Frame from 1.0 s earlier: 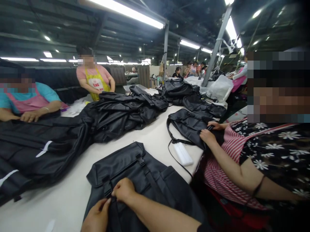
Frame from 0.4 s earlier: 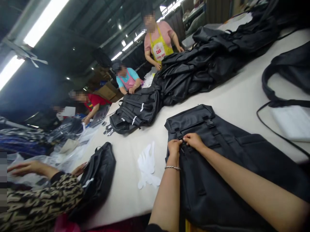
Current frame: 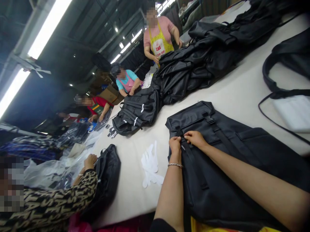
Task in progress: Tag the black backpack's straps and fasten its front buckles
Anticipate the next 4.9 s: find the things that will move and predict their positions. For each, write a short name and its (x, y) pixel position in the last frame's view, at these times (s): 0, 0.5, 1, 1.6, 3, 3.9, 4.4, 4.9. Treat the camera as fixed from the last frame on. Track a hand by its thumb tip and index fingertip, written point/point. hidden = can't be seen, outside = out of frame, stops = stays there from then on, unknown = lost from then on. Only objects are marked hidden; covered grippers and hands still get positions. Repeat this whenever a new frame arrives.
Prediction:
black backpack with front buckles: (220, 161) (222, 160) (222, 159) (212, 154) (214, 160) (215, 163) (192, 150) (199, 144)
left hand: (181, 137)/(180, 139) (179, 133)/(179, 136) (181, 134)/(179, 133) (180, 135)/(179, 133) (192, 142)/(188, 134) (202, 219)/(202, 198) (180, 185)/(179, 170) (195, 165)/(197, 164)
right hand: (185, 137)/(184, 136) (184, 136)/(184, 136) (182, 136)/(184, 136) (185, 138)/(185, 138) (216, 139)/(212, 129) outside/(281, 194) (247, 158)/(229, 146) (239, 146)/(232, 147)

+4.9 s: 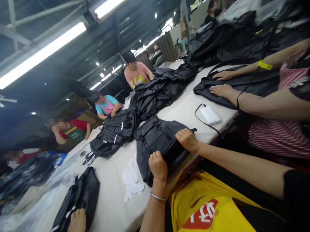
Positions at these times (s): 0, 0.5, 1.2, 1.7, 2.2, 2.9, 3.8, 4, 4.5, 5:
black backpack with front buckles: (160, 142) (165, 141) (165, 142) (162, 144) (163, 147) (156, 155) (158, 149) (162, 149) (163, 146) (165, 147)
left hand: (159, 158)/(161, 157) (161, 155)/(163, 154) (171, 159)/(173, 160) (157, 177)/(159, 174) (154, 193)/(149, 191) (156, 187)/(152, 183) unknown
right hand: (179, 137)/(178, 139) (194, 139)/(196, 127) (191, 133)/(185, 133) (190, 141)/(179, 137) (189, 156)/(178, 155) (154, 175)/(152, 172) (166, 173)/(157, 162) (176, 162)/(172, 151) (185, 152)/(181, 143) (190, 139)/(190, 137)

